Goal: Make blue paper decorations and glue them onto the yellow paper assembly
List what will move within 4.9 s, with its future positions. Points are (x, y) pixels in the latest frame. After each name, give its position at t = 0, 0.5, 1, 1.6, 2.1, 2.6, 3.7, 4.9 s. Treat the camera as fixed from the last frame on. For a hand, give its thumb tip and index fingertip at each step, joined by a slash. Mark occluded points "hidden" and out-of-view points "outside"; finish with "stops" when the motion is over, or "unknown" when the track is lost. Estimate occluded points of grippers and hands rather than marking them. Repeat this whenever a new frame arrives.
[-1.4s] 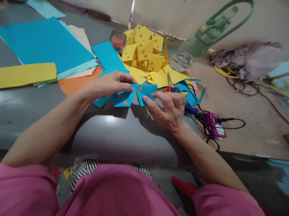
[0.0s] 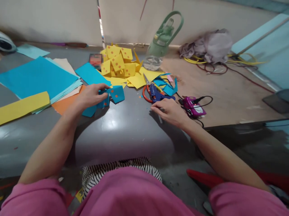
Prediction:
blue hot glue gun: (157, 95) (158, 97) (138, 103) (132, 103) (133, 103) (133, 103) (150, 95) (159, 92)
right hand: (151, 108)/(152, 110) (162, 102)/(158, 89) (136, 109)/(140, 109) (132, 107)/(138, 107) (132, 108)/(139, 108) (131, 107)/(139, 108) (142, 101)/(151, 98) (152, 108)/(151, 108)

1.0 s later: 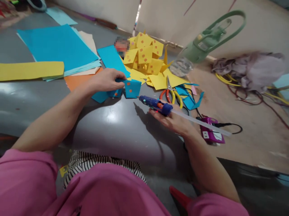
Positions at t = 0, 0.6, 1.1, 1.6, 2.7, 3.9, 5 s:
blue hot glue gun: (158, 106) (150, 104) (150, 104) (150, 104) (172, 101) (182, 102) (182, 102)
left hand: (123, 84)/(124, 82) (123, 84)/(126, 84) (123, 85)/(125, 84) (123, 86)/(125, 84) (124, 84)/(127, 84) (123, 84)/(124, 83) (125, 87)/(128, 87)
right hand: (150, 111)/(153, 113) (146, 108)/(152, 110) (146, 108)/(153, 110) (145, 108)/(153, 111) (160, 105)/(169, 105) (164, 115)/(163, 115) (136, 97)/(137, 99)

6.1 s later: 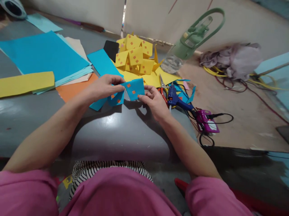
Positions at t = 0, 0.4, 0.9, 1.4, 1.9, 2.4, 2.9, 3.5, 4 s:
blue paper decoration with orange dots: (128, 90) (129, 91) (128, 89) (131, 88) (135, 78) (143, 61) (152, 51) stops
left hand: (125, 89)/(128, 89) (126, 89)/(128, 90) (125, 87)/(126, 86) (120, 66)/(118, 60) (126, 76)/(124, 69) (138, 57)/(135, 49) (137, 37)/(135, 25) (100, 87)/(98, 81) (93, 81)/(92, 78)
right hand: (137, 95)/(142, 88) (138, 96)/(142, 87) (142, 91)/(143, 87) (149, 86)/(150, 84) (154, 82)/(155, 81) (134, 103)/(130, 103) (131, 107)/(126, 106) (133, 99)/(131, 102) (130, 103)/(135, 110)

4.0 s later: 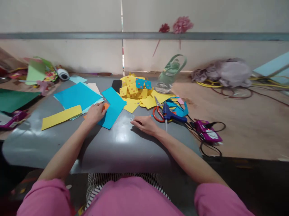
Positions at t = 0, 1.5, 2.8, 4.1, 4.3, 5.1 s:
large blue paper sheet: (78, 97) (78, 97) (108, 98) (117, 135) (114, 130) (120, 124)
left hand: (105, 109)/(104, 107) (105, 108)/(103, 110) (106, 108)/(105, 110) (91, 141)/(89, 122) (104, 151)/(115, 145) (116, 123)/(113, 123)
right hand: (130, 121)/(136, 127) (130, 125)/(132, 129) (121, 100)/(118, 101) (147, 146)/(140, 144) (145, 144)/(138, 142) (147, 139)/(152, 142)

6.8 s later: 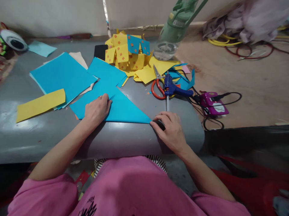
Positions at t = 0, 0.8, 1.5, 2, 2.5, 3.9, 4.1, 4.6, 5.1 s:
left hand: (110, 101)/(106, 100) (114, 103)/(122, 98) (133, 118)/(121, 97) (132, 118)/(121, 97) (129, 122)/(124, 100) (113, 106)/(105, 115) (115, 107)/(103, 116) (108, 94)/(111, 105) (113, 94)/(117, 97)
right hand: (152, 121)/(153, 120) (136, 130)/(135, 119) (155, 129)/(156, 121) (152, 125)/(153, 121) (149, 121)/(147, 117) (102, 91)/(112, 98) (103, 88)/(110, 98) (99, 81)/(101, 87) (101, 63)/(109, 77)

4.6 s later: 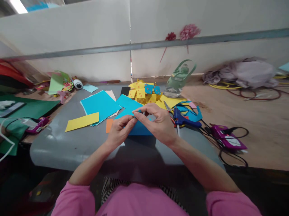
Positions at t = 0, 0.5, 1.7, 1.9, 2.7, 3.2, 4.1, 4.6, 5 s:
large blue paper sheet: (138, 125) (141, 125) (137, 127) (138, 127) (145, 138) (146, 138) (147, 147) (148, 149) (152, 150)
left hand: (137, 118)/(135, 126) (140, 118)/(139, 121) unknown
right hand: (135, 112)/(134, 114) (137, 104)/(139, 110) (142, 111)/(140, 106) (144, 112)/(142, 107) (155, 99)/(156, 101) (155, 98)/(161, 103) (146, 109)/(151, 112) stops

